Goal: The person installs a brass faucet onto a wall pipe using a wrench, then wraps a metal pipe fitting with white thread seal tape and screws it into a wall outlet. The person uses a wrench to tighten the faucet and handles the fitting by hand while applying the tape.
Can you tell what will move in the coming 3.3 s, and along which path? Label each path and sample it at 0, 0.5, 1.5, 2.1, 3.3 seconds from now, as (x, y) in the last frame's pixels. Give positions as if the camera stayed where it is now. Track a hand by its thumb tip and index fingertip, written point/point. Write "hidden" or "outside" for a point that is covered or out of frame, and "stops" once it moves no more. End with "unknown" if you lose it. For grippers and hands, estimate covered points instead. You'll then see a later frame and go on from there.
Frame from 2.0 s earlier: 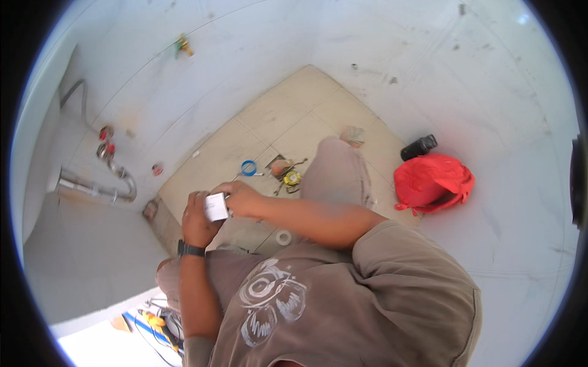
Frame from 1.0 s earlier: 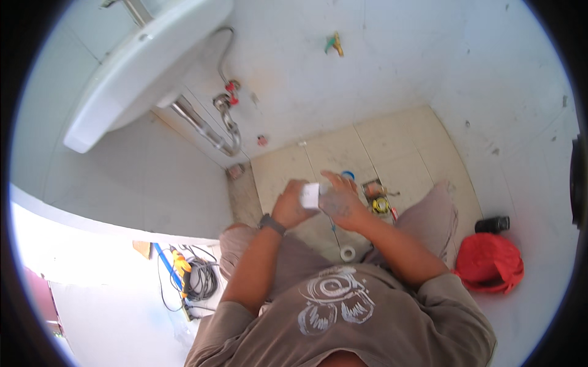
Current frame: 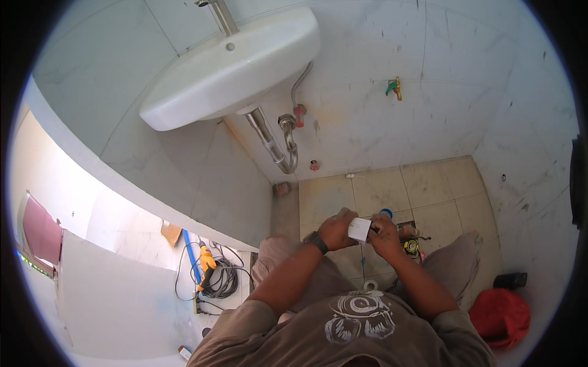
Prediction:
small white cardboard box: (359, 228) (358, 222) (351, 216) (220, 321) (182, 340)
white wrapping pouch: hidden (375, 222) (380, 228) (400, 225) (354, 243)
round chrome flange: hidden hidden (387, 223) (400, 217) (389, 241)
blue protective film: hidden hidden (387, 222) (400, 217) (388, 241)
left hand: (356, 243)/(356, 217) (356, 239)/(351, 212) (349, 229)/(340, 205) (230, 322)/(220, 328) (342, 233)/(346, 229)
right hand: (367, 234)/(370, 231) (381, 224)/(384, 219) (387, 224)/(386, 217) (402, 218)/(396, 218) (395, 227)/(384, 231)

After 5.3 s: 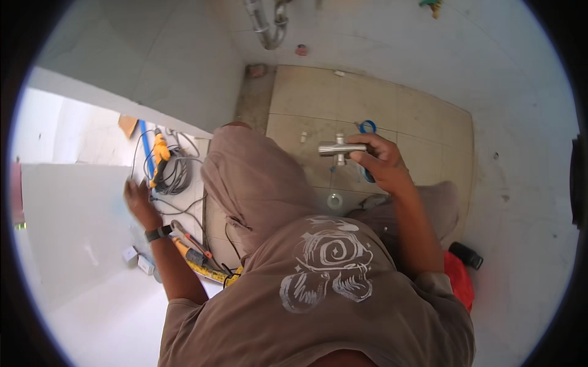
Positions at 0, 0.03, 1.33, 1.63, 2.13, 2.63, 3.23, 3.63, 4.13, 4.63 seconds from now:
chrome angle valve: (341, 149) (338, 151) (336, 145) (339, 150) (336, 153) (336, 156) (336, 157) (339, 158) stops
round chrome flange: (367, 172) (368, 175) (358, 157) (358, 159) (349, 157) (346, 158) (347, 156) (348, 160) stops
blue protective film: (368, 174) (368, 177) (356, 155) (356, 162) (351, 160) (346, 159) (347, 161) stops
left hand: (138, 197)/(137, 193) (163, 170)/(159, 158) (349, 152)/(344, 144) (351, 156)/(348, 149) (345, 150)/(347, 145) (344, 151)/(344, 148) (343, 151)/(345, 150) stops
right hand: (355, 155)/(350, 144) (352, 157)/(346, 146) (364, 157)/(362, 142) (361, 159)/(361, 152) (358, 157)/(361, 151) (352, 159)/(354, 155) (353, 161)/(358, 158) (355, 163)/(362, 157) stops

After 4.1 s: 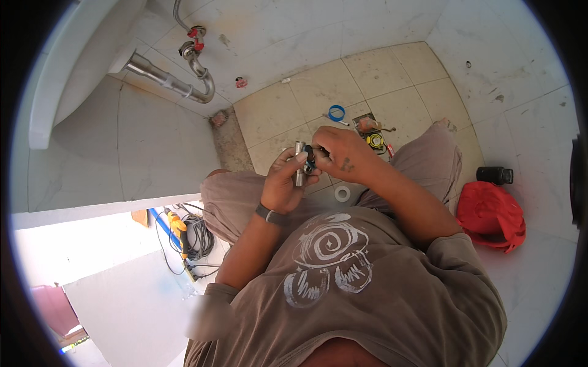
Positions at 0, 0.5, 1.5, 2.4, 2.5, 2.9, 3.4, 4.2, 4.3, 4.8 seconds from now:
chrome angle valve: (300, 163) (300, 164) (297, 167) (291, 162) (290, 161) (295, 164) (299, 164) (256, 168) (253, 169) (280, 161)
round chrome flange: (309, 159) (309, 159) (307, 161) (304, 165) (305, 163) (312, 165) (315, 158) (268, 156) (266, 157) (297, 157)
blue protective film: (309, 162) (309, 161) (308, 158) (304, 165) (305, 163) (314, 168) (318, 148) (323, 119) (313, 130) (312, 135)
left hand: (301, 153)/(306, 150) (300, 154)/(305, 150) (296, 159)/(304, 152) (295, 154)/(298, 150) (295, 153)/(297, 151) (300, 159)/(297, 153) (306, 162)/(302, 153) (259, 159)/(256, 153) (257, 160)/(252, 154) (289, 159)/(282, 153)
right hand: (316, 155)/(321, 148) (318, 157)/(320, 150) (321, 154)/(318, 147) (317, 176)/(317, 170) (318, 175)/(317, 168) (317, 160)/(315, 156) (323, 145)/(323, 144) (333, 127)/(331, 121) (326, 130)/(320, 122) (301, 156)/(297, 150)

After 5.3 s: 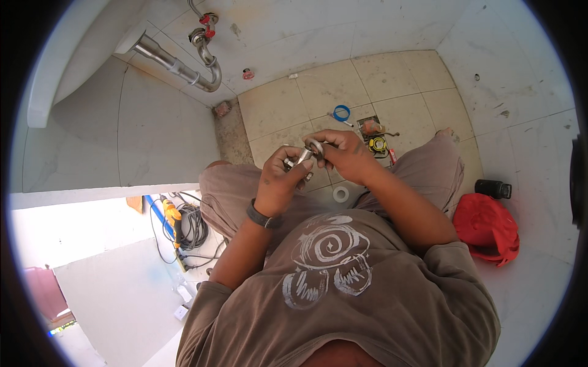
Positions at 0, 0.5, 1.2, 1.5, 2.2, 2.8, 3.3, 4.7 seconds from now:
chrome angle valve: (301, 161) (306, 166) (296, 137) (306, 131) (300, 133) (299, 138) (302, 142) (293, 137)
round chrome flange: (314, 147) (325, 155) hidden hidden hidden hidden hidden hidden
white thread seal tape roll: (340, 194) (340, 194) (340, 194) (339, 194) (340, 116) (319, 133) (319, 133) (312, 132)
left hand: (308, 163)/(304, 157) (316, 171)/(306, 162) (298, 135)/(298, 128) (309, 129)/(306, 127) (304, 128)/(302, 126) (312, 142)/(311, 126) (310, 139)/(312, 136) (302, 132)/(301, 133)
right hand: (314, 147)/(304, 141) (317, 170)/(311, 154) (346, 142)/(349, 141) (344, 206)/(343, 203) (336, 138)/(336, 133) (327, 156)/(322, 139) (321, 153)/(321, 142) (314, 153)/(317, 134)

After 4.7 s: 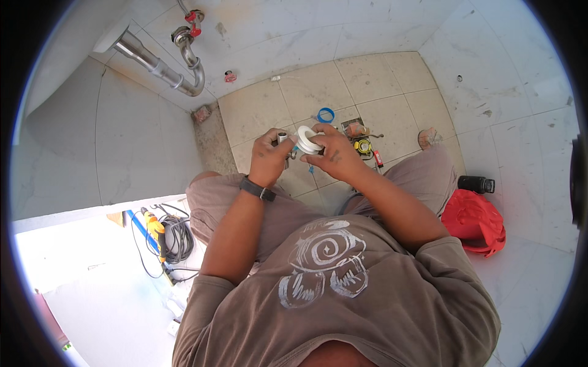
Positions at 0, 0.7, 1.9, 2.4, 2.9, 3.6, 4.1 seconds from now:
chrome angle valve: (284, 144) (290, 148) (296, 154) (299, 157) (296, 156) (292, 169) (295, 172)
white thread seal tape roll: (309, 140) (317, 139) (320, 144) (324, 150) (323, 147) (318, 141) (312, 145)
left hand: (294, 138)/(292, 139) (305, 152)/(304, 141) (300, 156)/(307, 140) (312, 163)/(314, 148) (309, 160)/(312, 145) (302, 144)/(307, 135) (305, 150)/(311, 146)
right hand: (306, 160)/(308, 140) (320, 149)/(316, 139) (329, 151)/(328, 146) (333, 149)/(332, 145) (332, 142)/(328, 142) (326, 145)/(313, 126) (318, 144)/(309, 128)

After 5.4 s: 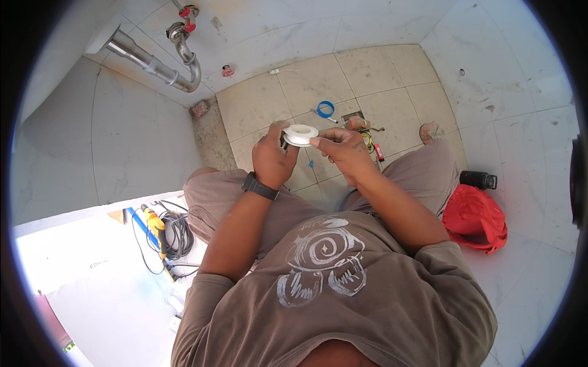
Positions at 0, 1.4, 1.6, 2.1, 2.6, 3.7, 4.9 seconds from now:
chrome angle valve: (285, 145) (287, 160) (291, 166) (285, 156) (299, 160) (301, 167) (304, 158)
white thread seal tape roll: (300, 135) (292, 130) (300, 143) (327, 115) (306, 118) (302, 123) (311, 126)
left hand: (294, 139)/(286, 125) (294, 132)/(299, 127) (303, 140)/(307, 137) (290, 132)/(297, 139) (303, 144)/(310, 142) (315, 156)/(313, 157) (318, 167)/(316, 161)
right hand: (313, 141)/(315, 141) (322, 144)/(319, 123) (314, 160)/(305, 139) (332, 122)/(319, 115) (319, 149)/(307, 120) (321, 166)/(308, 122) (326, 152)/(314, 128)

